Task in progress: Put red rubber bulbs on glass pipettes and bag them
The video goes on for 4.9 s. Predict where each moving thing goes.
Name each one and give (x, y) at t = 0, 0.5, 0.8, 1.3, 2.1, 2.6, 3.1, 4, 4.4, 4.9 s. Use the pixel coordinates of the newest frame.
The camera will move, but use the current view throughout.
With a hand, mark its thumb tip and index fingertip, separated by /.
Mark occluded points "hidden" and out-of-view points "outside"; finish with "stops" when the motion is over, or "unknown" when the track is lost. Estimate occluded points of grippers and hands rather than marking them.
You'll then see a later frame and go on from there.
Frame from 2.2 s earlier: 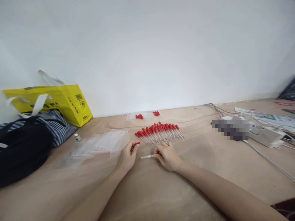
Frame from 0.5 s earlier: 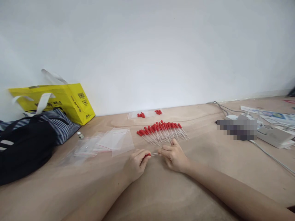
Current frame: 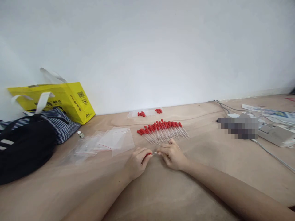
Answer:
red rubber bulb: (149, 154) (169, 126) hidden hidden hidden hidden hidden hidden hidden hidden
clear zip bag: (123, 139) (123, 139) (123, 139) (123, 139) (121, 138) (117, 137) (159, 161) (163, 158) (163, 164) (163, 163)
left hand: (151, 155)/(153, 157) (142, 146)/(141, 138) (156, 149)/(148, 135) (156, 142)/(150, 130) (129, 144)/(128, 143) (115, 136)/(117, 135) (151, 167)/(155, 170) (155, 154)/(155, 152) (155, 159)/(153, 155) (156, 157)/(151, 155)
right hand: (160, 152)/(157, 156) (172, 130)/(170, 128) (170, 129)/(169, 129) (169, 132)/(168, 131) (174, 143)/(172, 143) (172, 143)/(171, 143) (168, 153)/(164, 142) (160, 172)/(152, 159) (166, 160)/(161, 141) (158, 175)/(151, 150)

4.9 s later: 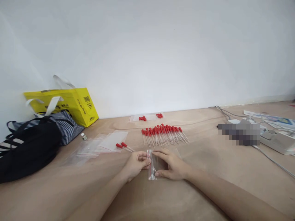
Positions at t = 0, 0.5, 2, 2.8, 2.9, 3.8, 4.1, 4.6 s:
glass pipette with red bulb: (123, 147) (123, 147) hidden (123, 149) (125, 151) (144, 162) (151, 161) (153, 160)
left hand: (155, 160)/(151, 158) (155, 160)/(151, 157) (131, 151)/(134, 151) (119, 148)/(119, 150) (120, 151)/(120, 153) (141, 163)/(141, 165) (150, 165)/(149, 165) (146, 164)/(148, 164)
right hand: (156, 178)/(150, 153) (156, 186)/(152, 149) (161, 177)/(155, 151) (159, 178)/(153, 148) (159, 180)/(153, 148) (159, 185)/(152, 152) (160, 188)/(151, 157) (161, 188)/(149, 161)

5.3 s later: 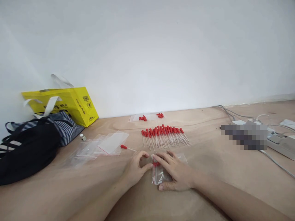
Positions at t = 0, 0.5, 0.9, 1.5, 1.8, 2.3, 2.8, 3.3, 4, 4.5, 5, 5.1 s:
glass pipette with red bulb: (160, 163) (162, 163) (162, 163) (162, 163) (163, 160) (160, 160) (157, 158) stops
glass pipette with red bulb: (129, 149) (131, 149) (141, 170) (148, 168) (159, 168) (159, 166) (156, 163) (156, 162) (156, 163) (155, 163) (157, 165) (158, 164)
glass pipette with red bulb: hidden hidden hidden hidden hidden (143, 138) (143, 138) (140, 139) (129, 166) (136, 168) (157, 168) (159, 166)
left hand: (149, 164)/(148, 159) (128, 148)/(128, 149) (133, 169)/(133, 174) (144, 169)/(145, 172) (153, 172)/(154, 169) (151, 174)/(147, 169) (137, 136)/(144, 131) (137, 135)/(140, 135) (115, 166)/(121, 163) (122, 170)/(130, 167) (151, 172)/(150, 167) (153, 172)/(149, 166)
right hand: (161, 192)/(152, 157) (165, 185)/(156, 153) (164, 183)/(155, 152) (164, 183)/(155, 153) (164, 184)/(155, 153) (176, 193)/(158, 155) (170, 181)/(159, 154) stops

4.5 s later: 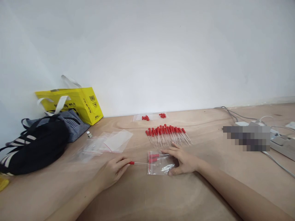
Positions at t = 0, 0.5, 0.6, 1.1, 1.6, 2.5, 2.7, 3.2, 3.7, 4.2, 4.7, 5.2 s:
glass pipette with red bulb: (139, 163) (159, 164) (161, 163) (161, 162) (161, 161) (161, 162) (161, 162) (162, 162) (164, 161) (159, 159) stops
glass pipette with red bulb: hidden hidden hidden (151, 136) (148, 136) (129, 161) (136, 163) (158, 166) (160, 165) (158, 162) stops
left hand: (126, 165)/(133, 163) (153, 169)/(152, 164) (155, 168)/(151, 163) (148, 133)/(149, 132) (148, 125)/(147, 126) (121, 159)/(119, 159) (128, 160)/(126, 161) (154, 174)/(151, 168) (152, 168)/(152, 164) (149, 165)/(153, 158) (146, 157)/(149, 159) (147, 156)/(147, 158)

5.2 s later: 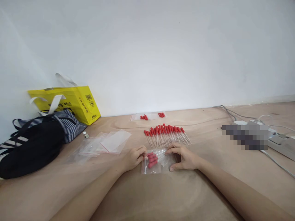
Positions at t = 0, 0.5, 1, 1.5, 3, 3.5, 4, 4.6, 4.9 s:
glass pipette with red bulb: (154, 153) (157, 151) (157, 152) (157, 152) (158, 149) (159, 150) (160, 151) (159, 151) (157, 152)
glass pipette with red bulb: hidden (148, 137) (148, 137) (144, 139) (146, 163) (150, 166) (155, 164) stops
left hand: (146, 156)/(146, 159) (145, 153)/(147, 157) (145, 131)/(144, 130) (145, 129)/(141, 133) (138, 163)/(133, 165) (143, 168)/(141, 166) (148, 163)/(149, 160) (150, 161)/(150, 152) (147, 165)/(145, 163)
right hand: (172, 174)/(165, 155) (172, 175)/(164, 156) (172, 174)/(165, 155) (172, 175)/(165, 156) (171, 174)/(165, 157) (167, 171)/(164, 153) (167, 171)/(164, 153) (166, 171)/(163, 153) (168, 168)/(165, 152)

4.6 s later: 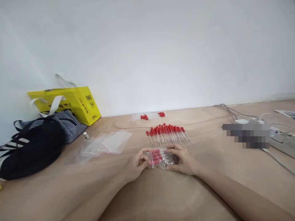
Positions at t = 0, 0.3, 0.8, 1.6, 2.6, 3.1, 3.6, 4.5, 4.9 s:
clear zip bag: (162, 158) (160, 160) (159, 159) (158, 159) (156, 159) (152, 165) (139, 183) (145, 150) (146, 150)
glass pipette with red bulb: (159, 150) (158, 152) (157, 152) (155, 153) (154, 151) (151, 157) hidden hidden hidden
glass pipette with red bulb: (160, 153) (158, 155) (157, 155) (156, 156) (155, 155) (152, 160) hidden hidden hidden
glass pipette with red bulb: (161, 157) (159, 157) (158, 157) (157, 158) (156, 157) (155, 162) hidden hidden hidden
glass pipette with red bulb: (161, 159) (160, 160) (159, 160) (159, 161) (158, 160) (157, 165) hidden hidden hidden
glass pipette with red bulb: (156, 163) (154, 164) (155, 164) (157, 167) (155, 164) (157, 170) hidden hidden hidden
left hand: (151, 161)/(151, 152) (148, 165)/(146, 163) (149, 165)/(147, 167) (144, 170)/(144, 170) (150, 167)/(146, 168) (142, 160)/(135, 165) (137, 180)/(137, 176) (142, 161)/(142, 163) (137, 164)/(142, 163)
right hand: (167, 171)/(164, 153) (169, 168)/(166, 152) (170, 168)/(166, 151) (170, 168)/(166, 153) (170, 154)/(170, 156) (168, 160)/(166, 161) (165, 171)/(158, 166) (156, 159)/(153, 160) (156, 158)/(155, 159)

